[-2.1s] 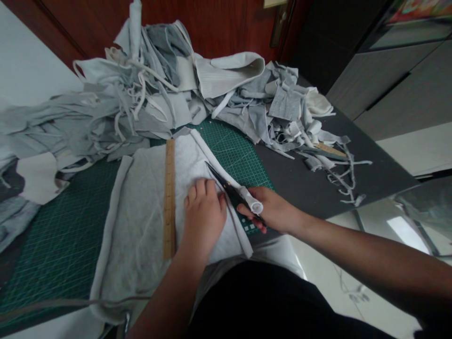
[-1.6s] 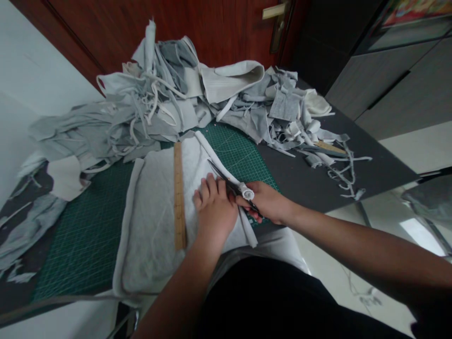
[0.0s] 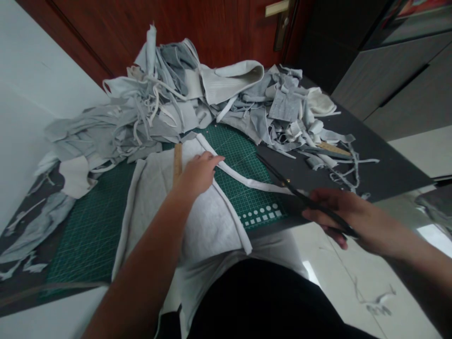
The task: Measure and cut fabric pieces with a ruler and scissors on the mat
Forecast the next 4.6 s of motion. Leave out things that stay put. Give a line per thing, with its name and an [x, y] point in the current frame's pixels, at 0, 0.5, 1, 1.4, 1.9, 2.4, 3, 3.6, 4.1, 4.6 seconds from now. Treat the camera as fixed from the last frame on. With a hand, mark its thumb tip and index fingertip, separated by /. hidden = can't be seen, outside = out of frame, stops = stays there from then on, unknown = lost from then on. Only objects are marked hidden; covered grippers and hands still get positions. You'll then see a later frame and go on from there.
black scissors: [300, 196] [258, 199] [235, 193] [224, 186] [221, 183] [220, 181] [215, 173] [215, 171] [210, 168] [205, 163]
large light grey fabric panel: [191, 215] [195, 205] [188, 202] [184, 205] stops
left hand: [213, 171]/[222, 159] [216, 158]/[220, 154] [211, 161]/[219, 150] [209, 169]/[219, 147] [212, 174]/[218, 139] [212, 173]/[216, 137] [212, 173]/[208, 129] [200, 165]/[191, 147] [201, 166]/[187, 142] [201, 165]/[188, 141]
right hand: [296, 217]/[313, 218] [253, 222]/[270, 217] [234, 213]/[245, 211] [224, 202]/[235, 202] [224, 200]/[231, 199] [223, 198]/[230, 196] [219, 190]/[224, 187] [216, 185]/[225, 185] [212, 183]/[219, 181] [204, 177]/[212, 176]

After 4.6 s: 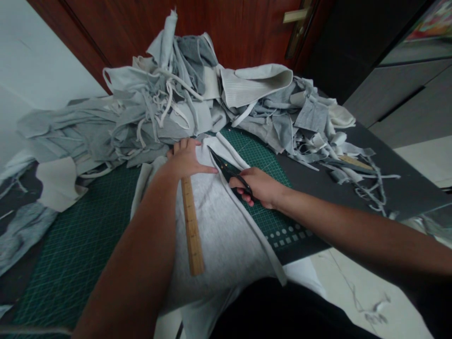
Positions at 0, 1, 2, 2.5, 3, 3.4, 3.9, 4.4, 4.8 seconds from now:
black scissors: [230, 171] [225, 166] [237, 178] [257, 193] [258, 192] [258, 193] [262, 207] [240, 192] [226, 181]
wooden ruler: [190, 209] [190, 209] [190, 209] [190, 209] [190, 209] [190, 209] [199, 237] [197, 240] [197, 240]
large light grey fabric panel: [203, 220] [203, 222] [203, 223] [205, 223] [209, 220] [208, 221] [213, 235] [209, 233] [206, 236]
left hand: [216, 172]/[200, 144] [216, 168]/[199, 141] [213, 154]/[205, 140] [200, 143]/[200, 138] unknown
right hand: [228, 188]/[239, 187] [227, 182]/[236, 183] [240, 196]/[250, 197] [263, 215]/[273, 214] [265, 215]/[274, 214] [264, 215]/[274, 213] [264, 230]/[276, 226] [239, 208]/[252, 209] [226, 195]/[237, 198]

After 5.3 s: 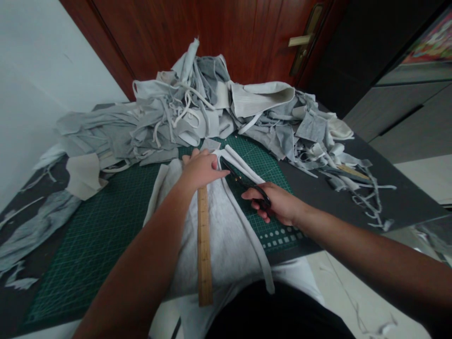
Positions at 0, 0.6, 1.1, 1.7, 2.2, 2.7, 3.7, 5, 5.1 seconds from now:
left hand: [226, 171]/[214, 170] [217, 168]/[215, 169] [207, 167]/[206, 167] [210, 168]/[208, 169] [209, 163]/[205, 168] [211, 163]/[207, 168] [214, 168]/[211, 169] [219, 182]/[220, 175] [221, 183]/[223, 177]
right hand: [242, 196]/[255, 203] [238, 197]/[252, 206] [240, 195]/[253, 203] [236, 190]/[248, 196] [237, 191]/[249, 197] [235, 191]/[247, 198] [233, 190]/[246, 197] [245, 195]/[256, 196] [248, 197]/[260, 197]

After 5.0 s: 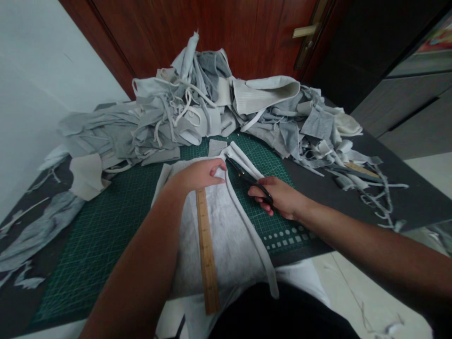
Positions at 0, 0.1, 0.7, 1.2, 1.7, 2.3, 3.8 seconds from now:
black scissors: [247, 178] [250, 180] [270, 200] [266, 205] [260, 194] [259, 192] [251, 186]
large light grey fabric panel: [213, 229] [213, 230] [206, 238] [201, 233] [197, 231] [197, 230] [202, 231]
left hand: [221, 182]/[222, 175] [223, 183]/[225, 177] [234, 190]/[247, 170] [244, 184]/[249, 170] [247, 190]/[256, 178] [248, 189]/[256, 178] [249, 193]/[258, 180]
right hand: [248, 196]/[259, 196] [252, 198]/[263, 198] [272, 222]/[281, 219] [260, 219]/[272, 219] [254, 207]/[264, 208] [251, 204]/[259, 204] [246, 198]/[253, 200]

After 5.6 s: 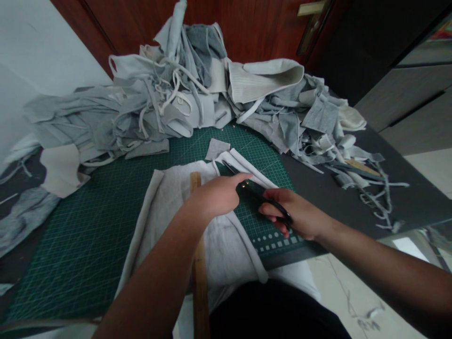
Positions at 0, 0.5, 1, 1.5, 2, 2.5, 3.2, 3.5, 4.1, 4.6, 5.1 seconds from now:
black scissors: [256, 192] [303, 182] [283, 186] [276, 180] [274, 184] [274, 184] [274, 184] [274, 184] hidden hidden hidden
wooden ruler: [199, 252] [199, 252] [199, 252] [199, 252] [197, 259] [121, 235] [163, 198] [161, 199] [155, 202] [154, 202] [162, 202]
large light grey fabric panel: [192, 230] [192, 225] [192, 225] [192, 225] [199, 223] [279, 214] [315, 201] [332, 31] [288, 91] stops
long light grey fabric strip: [264, 180] [296, 192] [244, 151] stops
small grey fabric square: [218, 149] [218, 149] [218, 149] [218, 149] [218, 149] [218, 149] [218, 149] [218, 149] [221, 156] [224, 162] [188, 157]
left hand: [229, 193]/[246, 174] [189, 151]/[190, 157] [141, 172]/[138, 183] [150, 188]/[137, 185] [202, 207]/[192, 210] [141, 169]/[138, 171] [181, 149]/[176, 157] [177, 149]/[176, 159] [168, 151]/[169, 158] [168, 151]/[170, 160] [191, 166]/[185, 161]
right hand: [258, 214]/[268, 210] [301, 200]/[313, 196] [296, 204]/[298, 200] [289, 199]/[293, 193] [224, 234]/[226, 220] [329, 150]/[320, 134] [305, 140]/[289, 133] outside [201, 155]/[206, 148] [214, 159]/[216, 154] [189, 151]/[190, 143]

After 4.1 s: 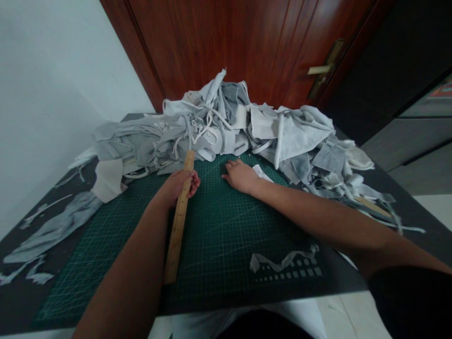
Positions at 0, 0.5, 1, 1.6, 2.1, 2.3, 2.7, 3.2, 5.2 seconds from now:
wooden ruler: [180, 216] [179, 216] [187, 217] [187, 216] [185, 222] [188, 223] [189, 219] [189, 218] hidden
small grey fabric square: [241, 180] [243, 186] [218, 181] [219, 188] [220, 189] [220, 193] [221, 189] [230, 190] [234, 170]
grey rectangular fabric scrap: [172, 169] [172, 169] [172, 169] [172, 169] [172, 169] [172, 169] [172, 169] [172, 169] [170, 187]
left hand: [197, 173]/[196, 178] [198, 173]/[197, 180] [215, 187]/[209, 183] [215, 189]/[208, 187] [215, 192]/[213, 189] [219, 195]/[221, 191] [219, 189]/[220, 186] [215, 191]/[213, 188] unknown
right hand: [222, 177]/[225, 171] [232, 182]/[234, 177] [215, 176]/[217, 169] [217, 193]/[220, 189] [219, 186]/[225, 187] [211, 190]/[219, 188] [224, 184]/[227, 190] [233, 185]/[237, 172] [179, 187]/[171, 182]

